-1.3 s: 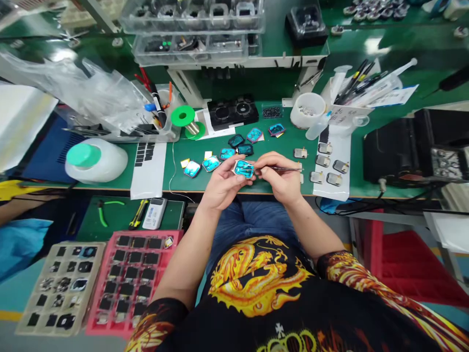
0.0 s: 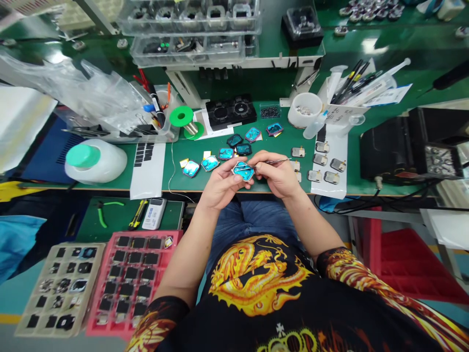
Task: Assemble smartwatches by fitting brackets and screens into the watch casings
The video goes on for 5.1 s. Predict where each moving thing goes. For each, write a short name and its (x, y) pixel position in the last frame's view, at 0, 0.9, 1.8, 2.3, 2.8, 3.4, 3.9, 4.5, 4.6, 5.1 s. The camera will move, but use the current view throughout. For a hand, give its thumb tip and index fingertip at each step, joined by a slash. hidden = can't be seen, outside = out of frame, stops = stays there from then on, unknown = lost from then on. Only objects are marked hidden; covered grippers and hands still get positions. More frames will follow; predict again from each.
black metal tweezers: (267, 162) (266, 164) (269, 158) (270, 158) (273, 158) (276, 155) (335, 129) (325, 133) stops
blue protective film: (243, 171) (247, 180) (248, 173) (247, 171) (248, 171) (247, 158) (312, 134) (309, 135) (307, 135) (303, 136)
left hand: (243, 177)/(245, 159) (244, 186)/(250, 167) (245, 176)/(249, 162) (245, 174)/(248, 160) (246, 177)/(248, 162) (250, 182)/(250, 163) stops
right hand: (251, 167)/(250, 164) (254, 168)/(252, 167) (258, 156)/(252, 159) (260, 155)/(254, 157) (265, 155)/(257, 156) (271, 150)/(265, 151) (321, 125)/(315, 127) (314, 131)/(308, 128) (311, 131)/(305, 130) (315, 130)/(305, 135)

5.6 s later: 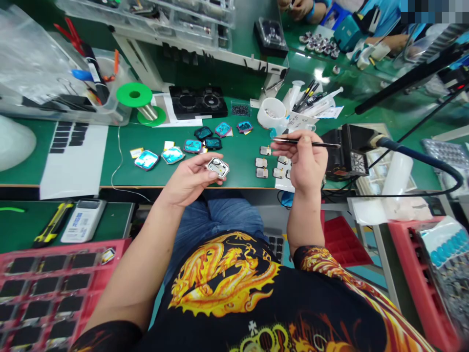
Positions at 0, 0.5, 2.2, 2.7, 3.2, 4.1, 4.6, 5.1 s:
black metal tweezers: (306, 143) (284, 135) (312, 196) hidden hidden (232, 164) stops
blue protective film: (273, 134) (274, 134) (258, 141) stops
left hand: (221, 176)/(222, 158) (220, 176)/(222, 158) (221, 175)/(222, 158) (223, 178)/(222, 158) (219, 172)/(218, 155) (213, 172)/(210, 153) (219, 177)/(216, 157) (220, 183)/(216, 160)
right hand: (303, 133)/(288, 141) (279, 139)/(273, 143) (297, 181)/(252, 192) unknown

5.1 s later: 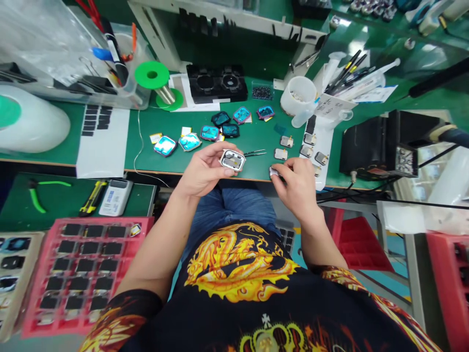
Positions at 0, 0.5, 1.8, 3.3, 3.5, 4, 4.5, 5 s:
silver smartwatch casing: (232, 160) (216, 161) (226, 159) (230, 161) (226, 159) (225, 149) (225, 143) (224, 143)
black metal tweezers: (251, 154) hidden (280, 167) (271, 173) (272, 173) (256, 166) (243, 160) (240, 158)
left hand: (236, 175)/(234, 150) (217, 174)/(216, 147) (230, 173)/(228, 147) (235, 173)/(235, 149) (231, 172)/(230, 148) (223, 147)/(225, 141) (216, 134)/(223, 140) (218, 138)/(224, 137)
right hand: (274, 172)/(272, 167) (229, 176)/(231, 157) (264, 165)/(259, 160) (252, 170)/(247, 167) (255, 174)/(251, 167) (247, 163)/(238, 175) (232, 154)/(217, 152) (231, 153)/(219, 150)

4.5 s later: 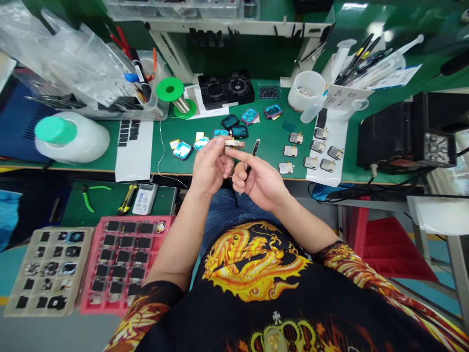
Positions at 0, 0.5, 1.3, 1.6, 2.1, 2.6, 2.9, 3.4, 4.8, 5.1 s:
silver smartwatch casing: (234, 144) (233, 143) (237, 157) (238, 160) (238, 161) (242, 163) stops
black metal tweezers: (251, 158) (248, 157) (242, 160) (243, 163) (249, 158) (264, 161) (266, 160) (299, 144) (264, 143) (264, 143)
black watch screen with silver back: (286, 168) (286, 168) (286, 168) (286, 168) (286, 168) (286, 168) (286, 168) (286, 168) (279, 175) (271, 168)
left hand: (225, 135)/(233, 141) (227, 139)/(233, 138) (239, 169)/(243, 146) (239, 174)/(244, 151) (240, 174)/(245, 151) (246, 176)/(243, 153) stops
right hand: (240, 154)/(227, 152) (240, 152)/(228, 150) (240, 157)/(239, 162) (243, 162)/(239, 167) (244, 162)/(241, 166) (247, 161)/(250, 171) (249, 162)/(253, 171) (286, 145)/(277, 149) (282, 178)/(277, 175) (273, 166)/(271, 167)

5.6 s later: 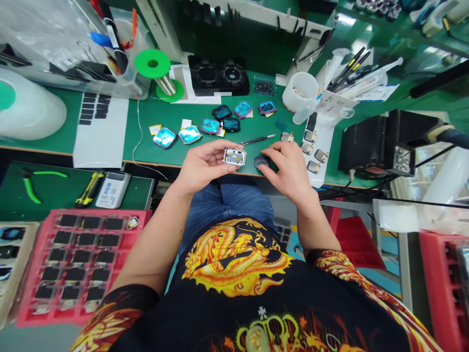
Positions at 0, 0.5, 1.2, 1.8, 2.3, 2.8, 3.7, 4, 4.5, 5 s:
black watch screen with silver back: (262, 162) (261, 164) (258, 153) (250, 152) (245, 153) (243, 153) (236, 153) stops
right hand: (261, 164)/(260, 154) (259, 171)/(258, 158) (262, 157)/(254, 147) (255, 155)/(253, 149) (248, 160)/(249, 152) (244, 159)/(246, 153) (238, 159)/(241, 154) stops

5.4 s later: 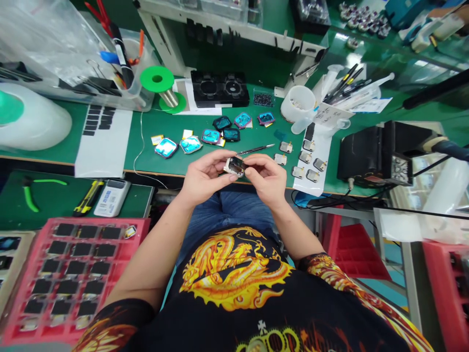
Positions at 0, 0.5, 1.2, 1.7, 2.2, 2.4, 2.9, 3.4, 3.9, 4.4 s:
black watch screen with silver back: (237, 165) (238, 164) (237, 165) (236, 166) (236, 164) (235, 164) (236, 163) (238, 161) (249, 156) (246, 156)
right hand: (242, 169)/(244, 165) (243, 171)/(247, 166) (239, 173)/(245, 169) (237, 175)/(242, 169) (239, 171)/(243, 169) (240, 170)/(243, 169) (241, 167)/(245, 166) (241, 165)/(246, 164) (252, 161)/(256, 160) (250, 159)/(254, 160)

